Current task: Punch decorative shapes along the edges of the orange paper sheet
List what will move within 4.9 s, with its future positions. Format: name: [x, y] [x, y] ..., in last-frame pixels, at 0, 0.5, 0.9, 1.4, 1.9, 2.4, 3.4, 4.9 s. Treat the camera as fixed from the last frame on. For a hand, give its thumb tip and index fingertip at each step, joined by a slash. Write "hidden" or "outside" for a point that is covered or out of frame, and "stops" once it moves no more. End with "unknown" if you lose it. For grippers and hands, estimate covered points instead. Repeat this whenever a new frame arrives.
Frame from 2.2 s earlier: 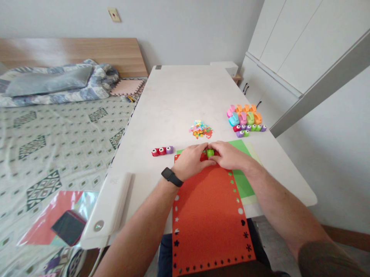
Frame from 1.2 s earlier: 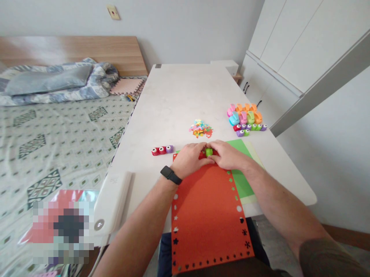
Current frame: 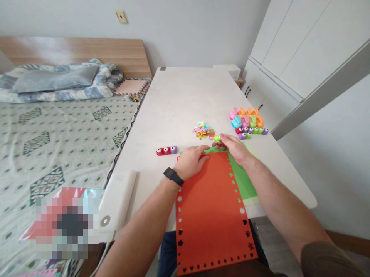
small green craft punch: [217, 139] [215, 139] [217, 135] [218, 134] [220, 133] [248, 122] [255, 136] [254, 137]
left hand: [207, 157]/[210, 150] [210, 156]/[213, 143] [207, 156]/[208, 153] stops
right hand: [220, 135]/[215, 142] [219, 135]/[213, 143] [221, 133]/[215, 137] [223, 131]/[218, 136] [224, 130]/[219, 134] [247, 123]/[251, 118] [255, 138]/[254, 134] [263, 136]/[263, 132]

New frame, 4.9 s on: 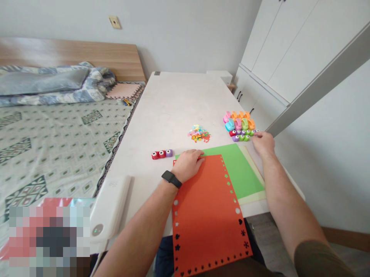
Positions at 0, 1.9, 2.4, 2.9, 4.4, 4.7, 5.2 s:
small red craft punch: [155, 155] [154, 156] [153, 157] [185, 142] [212, 150] stops
right hand: [254, 138]/[254, 134] [149, 160]/[154, 152] [155, 156]/[153, 157] [184, 148]/[182, 138] [212, 156]/[207, 147] stops

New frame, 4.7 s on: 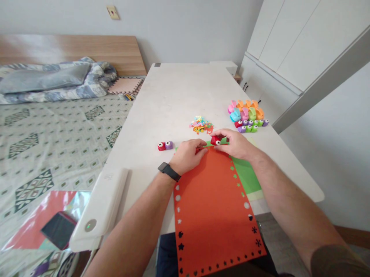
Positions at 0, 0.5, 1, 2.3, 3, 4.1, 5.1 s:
orange paper sheet: [216, 206] [215, 206] [215, 207] [216, 206] [215, 206] [211, 200] [210, 194]
right hand: [216, 147]/[210, 137] [215, 148]/[209, 137] [215, 149]/[209, 139] [217, 149]/[210, 140] [215, 152]/[208, 143] [215, 150]/[209, 142] [213, 151]/[210, 145]

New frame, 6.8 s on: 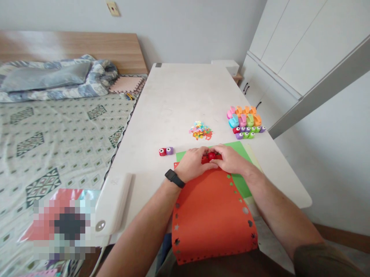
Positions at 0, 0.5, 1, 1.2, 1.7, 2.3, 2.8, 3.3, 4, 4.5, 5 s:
orange paper sheet: [212, 211] [211, 215] [210, 213] [211, 213] [209, 212] [208, 211] [209, 209] [207, 207] [206, 198] stops
small red craft punch: [212, 155] [211, 157] [211, 156] [211, 156] [212, 154] [216, 143] [218, 140] [208, 133] [262, 133] [258, 134] [257, 135]
left hand: [218, 166]/[212, 154] [217, 166]/[211, 157] [217, 166]/[211, 158] [216, 166]/[211, 158] [214, 166]/[209, 152] [203, 157]/[204, 158] stops
right hand: [212, 162]/[209, 157] [212, 162]/[208, 157] [211, 162]/[207, 156] [211, 162]/[208, 158] [211, 161]/[208, 155] [214, 146]/[212, 142] [222, 134]/[215, 140] [209, 127]/[208, 134] [259, 134]/[262, 129] [256, 137]/[260, 131] [258, 139]/[260, 131]

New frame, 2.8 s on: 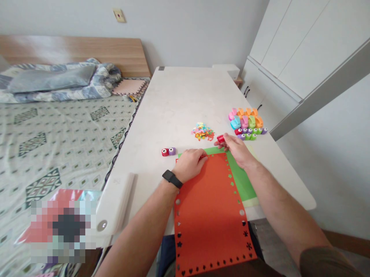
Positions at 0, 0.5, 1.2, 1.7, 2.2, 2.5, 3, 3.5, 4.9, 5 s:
orange paper sheet: [212, 209] [210, 207] [208, 199] [209, 197] [207, 198] [208, 198] [206, 201] hidden [209, 200] [209, 201]
small red craft punch: [221, 140] [211, 134] [264, 133] [260, 135] stops
small red craft punch: [165, 152] [165, 152] [165, 152] [165, 152] [165, 152] [165, 152] [165, 152] [163, 146] [217, 150] [217, 151]
left hand: [206, 158]/[206, 159] [206, 157]/[206, 158] [206, 156]/[206, 158] [206, 156]/[206, 157] [206, 156]/[206, 158] [206, 156]/[206, 158] [201, 157]/[206, 151] unknown
right hand: [225, 134]/[217, 141] [212, 127]/[210, 135] [261, 135]/[264, 130] [258, 138]/[261, 132] [260, 140]/[262, 132] [260, 130]/[260, 124] [170, 153]/[168, 144] [163, 146]/[163, 145] [219, 154]/[212, 146] [219, 155]/[211, 146]

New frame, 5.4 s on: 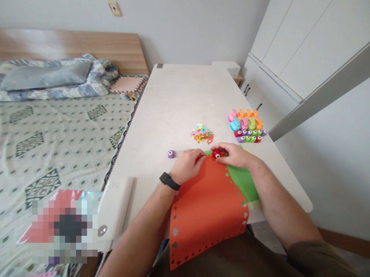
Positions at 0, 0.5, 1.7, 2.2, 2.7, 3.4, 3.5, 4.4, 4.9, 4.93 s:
small red craft punch: [217, 153] [216, 153] [216, 153] [216, 152] [215, 152] [214, 152] [214, 152] [213, 154] [216, 146] [216, 145]
left hand: [204, 157]/[206, 158] [204, 157]/[205, 158] [204, 156]/[205, 158] [204, 156]/[205, 157] [204, 157]/[205, 158] [218, 162]/[211, 152] [219, 162]/[212, 153] [219, 163]/[212, 157] [207, 158]/[209, 153] [207, 158]/[209, 153]
right hand: [218, 160]/[210, 150] [216, 159]/[211, 150] [215, 160]/[211, 151] [215, 159]/[211, 151] [215, 160]/[212, 152] [214, 159]/[210, 152] [214, 159]/[209, 152] [213, 161]/[210, 156] [214, 150]/[212, 146] [214, 149]/[213, 145]

